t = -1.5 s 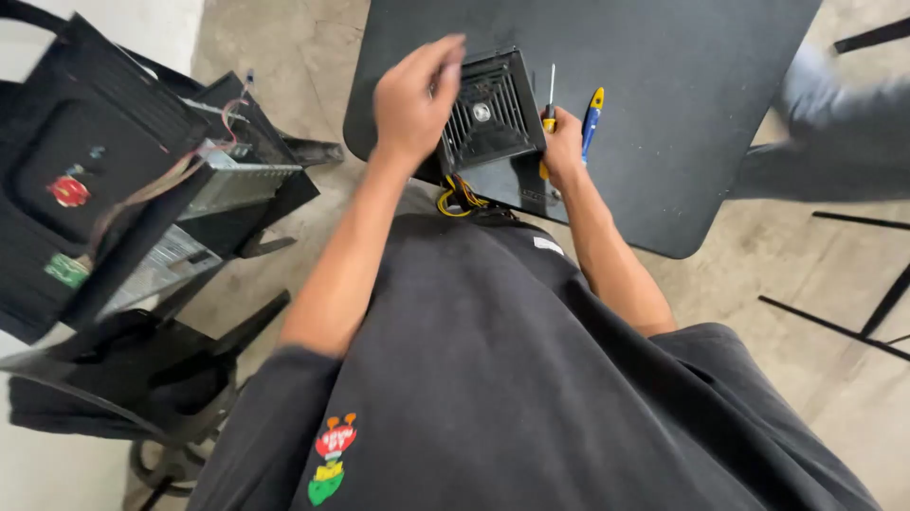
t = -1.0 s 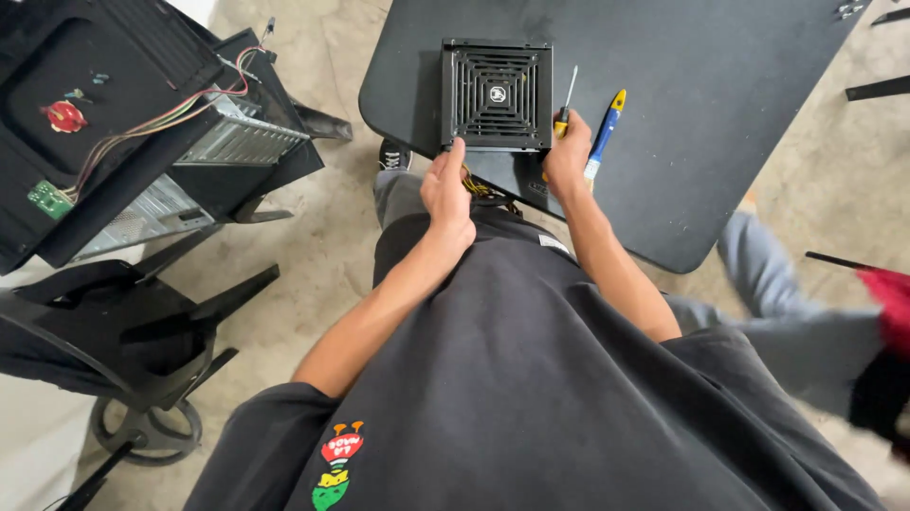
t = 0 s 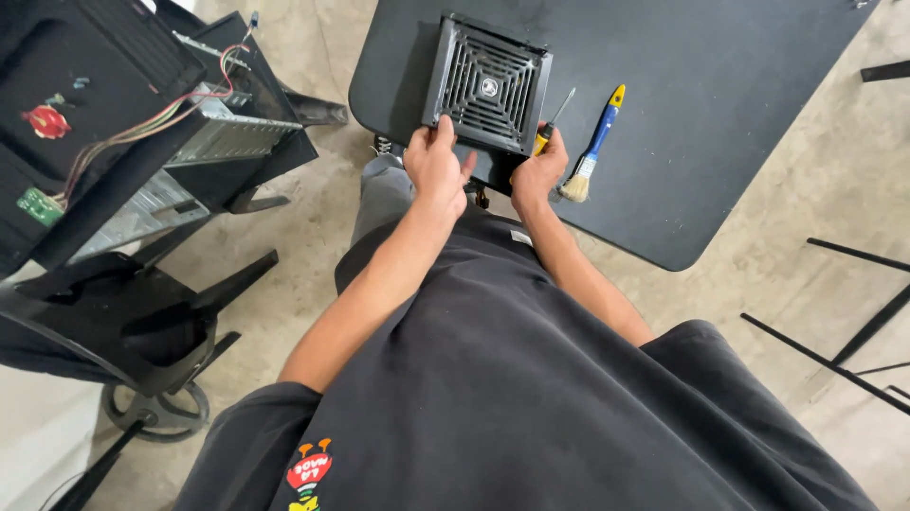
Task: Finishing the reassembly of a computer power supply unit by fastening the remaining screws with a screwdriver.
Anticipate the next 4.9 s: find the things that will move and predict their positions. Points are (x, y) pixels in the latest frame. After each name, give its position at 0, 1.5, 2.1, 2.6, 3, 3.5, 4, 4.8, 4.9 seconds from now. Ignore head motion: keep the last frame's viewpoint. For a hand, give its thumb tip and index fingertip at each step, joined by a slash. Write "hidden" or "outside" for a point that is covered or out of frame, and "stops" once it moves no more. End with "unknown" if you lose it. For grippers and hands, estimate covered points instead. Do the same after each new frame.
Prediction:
black power supply unit: (486, 88) (496, 68) (492, 72) (493, 69) (484, 70) (483, 72) (481, 72) (487, 93) (488, 95)
yellow-handled screwdriver: (543, 138) (455, 70) (459, 58) (466, 49) (485, 59) (487, 76) (484, 76) (453, 74) (450, 74)
left hand: (446, 117)/(442, 126) (449, 100)/(450, 99) (456, 104)/(450, 108) (451, 97)/(446, 113) (452, 99)/(450, 100) (453, 99)/(451, 87) (455, 99)/(452, 88) (449, 98)/(449, 98) (448, 99)/(448, 99)
right hand: (519, 124)/(527, 127) (449, 89)/(453, 90) (444, 92)/(467, 84) (444, 88)/(475, 78) (490, 76)/(464, 45) (500, 64)/(516, 65) (499, 57)/(519, 64) (456, 59)/(474, 49) (452, 75)/(480, 44)

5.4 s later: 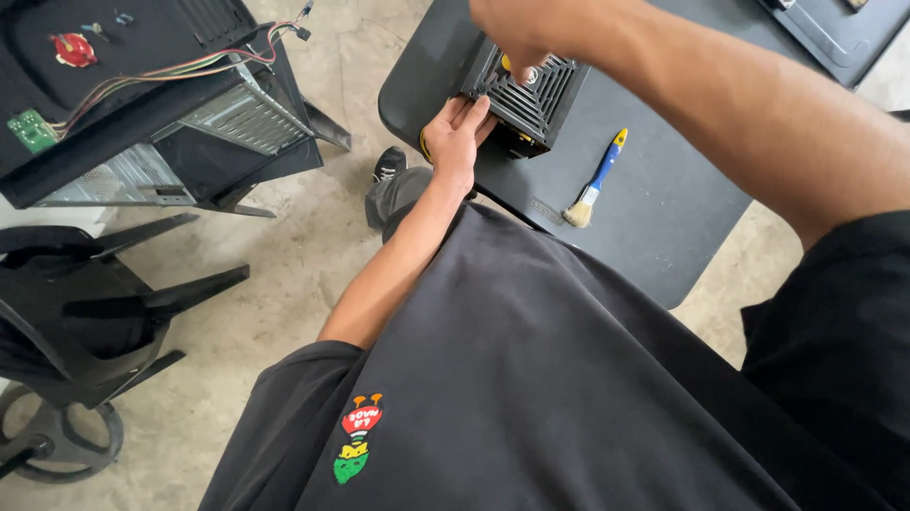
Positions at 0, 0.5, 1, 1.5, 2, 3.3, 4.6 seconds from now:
black power supply unit: (525, 91) (520, 100) (521, 96) (521, 103) (523, 96) (515, 70) (499, 48)
yellow-handled screwdriver: (506, 64) (504, 66) (502, 68) hidden hidden (577, 128) (618, 91)
left hand: (484, 100)/(484, 93) (483, 100)/(483, 96) (483, 103)/(481, 103) (483, 102)/(482, 95) (485, 103)/(483, 100) (469, 79)/(457, 84) (505, 98)/(460, 75)
right hand: (530, 81)/(536, 56) (507, 85)/(513, 50) (519, 60)/(519, 46) (508, 47)/(514, 58) (506, 80)/(543, 85) (548, 104)/(551, 114) (555, 91)/(574, 101)

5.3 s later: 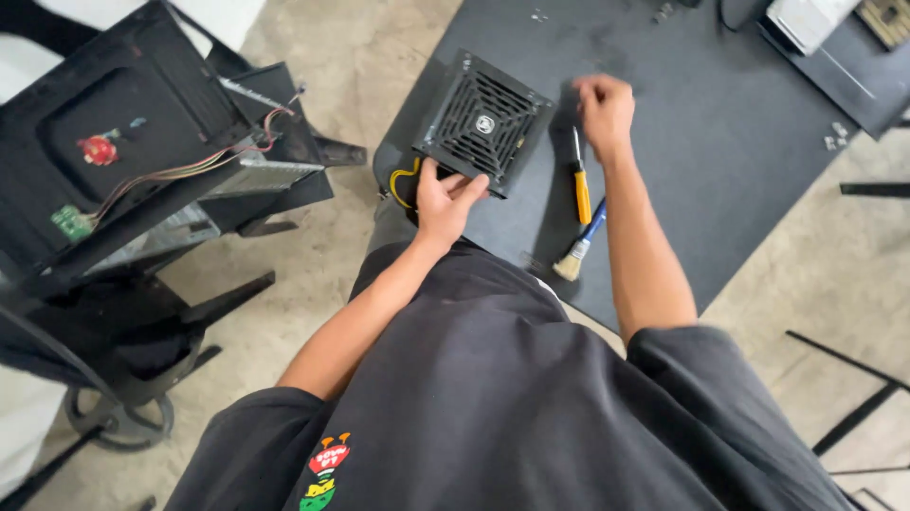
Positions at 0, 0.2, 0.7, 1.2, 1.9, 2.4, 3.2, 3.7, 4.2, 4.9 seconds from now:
yellow-handled screwdriver: (580, 180) (580, 180) (580, 180) (580, 180) (580, 180) (595, 208) (594, 164) (536, 188) (527, 189) (524, 195)
small screw: hidden (584, 149) (501, 185) (502, 177) (505, 178) hidden hidden hidden hidden hidden
right hand: (586, 89)/(572, 88) (595, 142)/(591, 137) (506, 184)/(503, 181) (511, 176)/(509, 171) (512, 176)/(513, 174) (579, 173)/(616, 160) (616, 164)/(605, 139) (556, 159)/(551, 159) (550, 158)/(551, 167) (551, 160)/(557, 175)

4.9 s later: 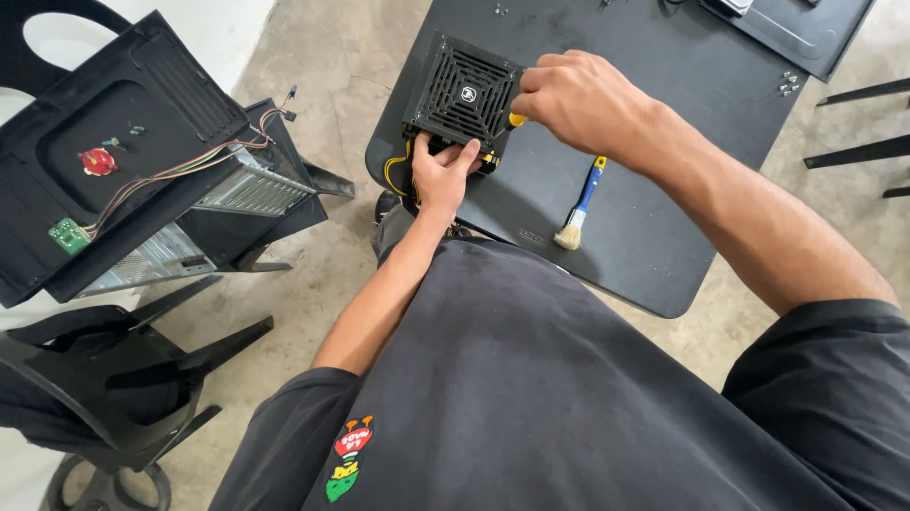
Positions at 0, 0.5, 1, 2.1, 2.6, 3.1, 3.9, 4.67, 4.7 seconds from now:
yellow-handled screwdriver: (516, 119) (517, 129) (499, 125) (500, 124) (515, 112) (528, 102) (550, 88) (574, 143) (574, 143)
right hand: (535, 104)/(542, 118) (506, 112)/(547, 112) (507, 122)/(503, 97) (520, 138)/(506, 96) (511, 130)/(525, 112) (497, 124)/(530, 110) (523, 78)/(546, 95) (505, 111)/(509, 124) (506, 111)/(510, 123)

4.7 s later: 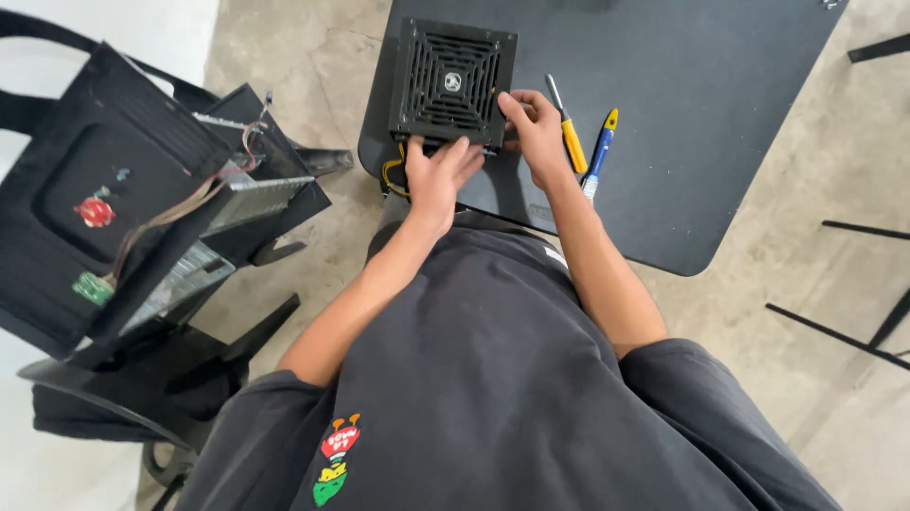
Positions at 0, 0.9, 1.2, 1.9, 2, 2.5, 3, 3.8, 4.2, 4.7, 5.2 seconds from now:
black power supply unit: (454, 85) (467, 103) (472, 101) (468, 101) (470, 105) (484, 115) (491, 122) (409, 100) (409, 104) (465, 115) (493, 114)
left hand: (468, 134)/(431, 124) (419, 88)/(417, 76) (401, 79)/(398, 72) (415, 95)/(411, 102) (414, 94)/(400, 93) (450, 129)/(404, 81) (457, 145)/(419, 76) (347, 106)/(401, 107) (349, 108)/(408, 99) (436, 81)/(407, 80) (467, 80)/(461, 86)
right hand: (500, 93)/(505, 100) (521, 118)/(520, 124) (520, 110)/(554, 114) (515, 112)/(519, 117) (523, 119)/(525, 124) (530, 135)/(517, 128) (525, 146)/(517, 134) (381, 126)/(433, 73) (377, 128)/(435, 78) (503, 126)/(501, 122) (533, 125)/(539, 119)

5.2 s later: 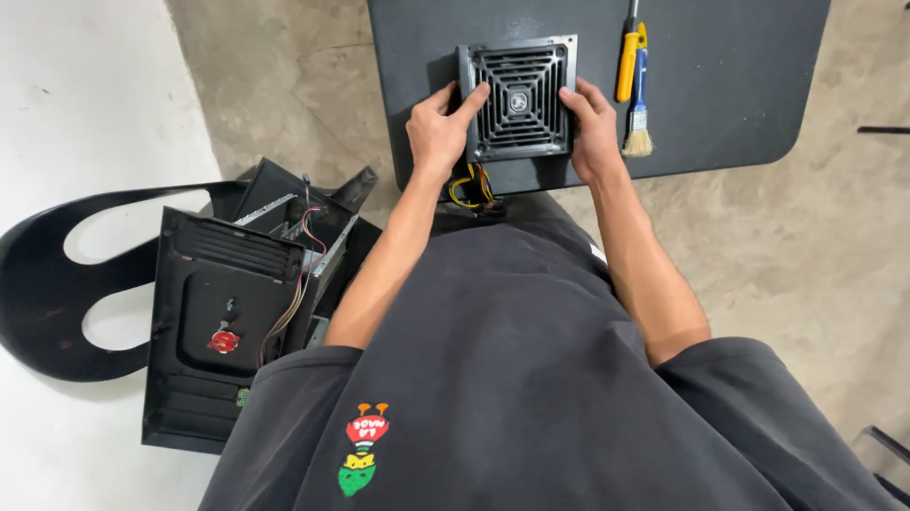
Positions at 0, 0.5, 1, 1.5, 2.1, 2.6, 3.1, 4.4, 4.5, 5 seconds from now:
black power supply unit: (518, 99) (531, 77) (532, 83) (532, 83) (532, 83) (532, 83) (532, 83) (536, 88) stops
yellow-handled screwdriver: (630, 43) (630, 43) (635, 41) (617, 52) (641, 47) (595, 27) (571, 53) (517, 5) (513, 2) (509, 2)
small screw: hidden hidden hidden hidden hidden (504, 10) (486, 34) hidden hidden hidden
left hand: (486, 86)/(475, 86) (503, 57)/(486, 59) outside outside outside (498, 18)/outside (481, 37)/(481, 19) (467, 55)/(484, 5) (468, 55)/(484, 5) (512, 33)/(506, 18)
right hand: (563, 91)/(563, 78) (575, 70)/(577, 59) (624, 58)/(630, 48) (606, 81)/(625, 50) (668, 54)/(663, 39) (647, 35)/(623, 17) (617, 70)/(590, 54) outside outside outside

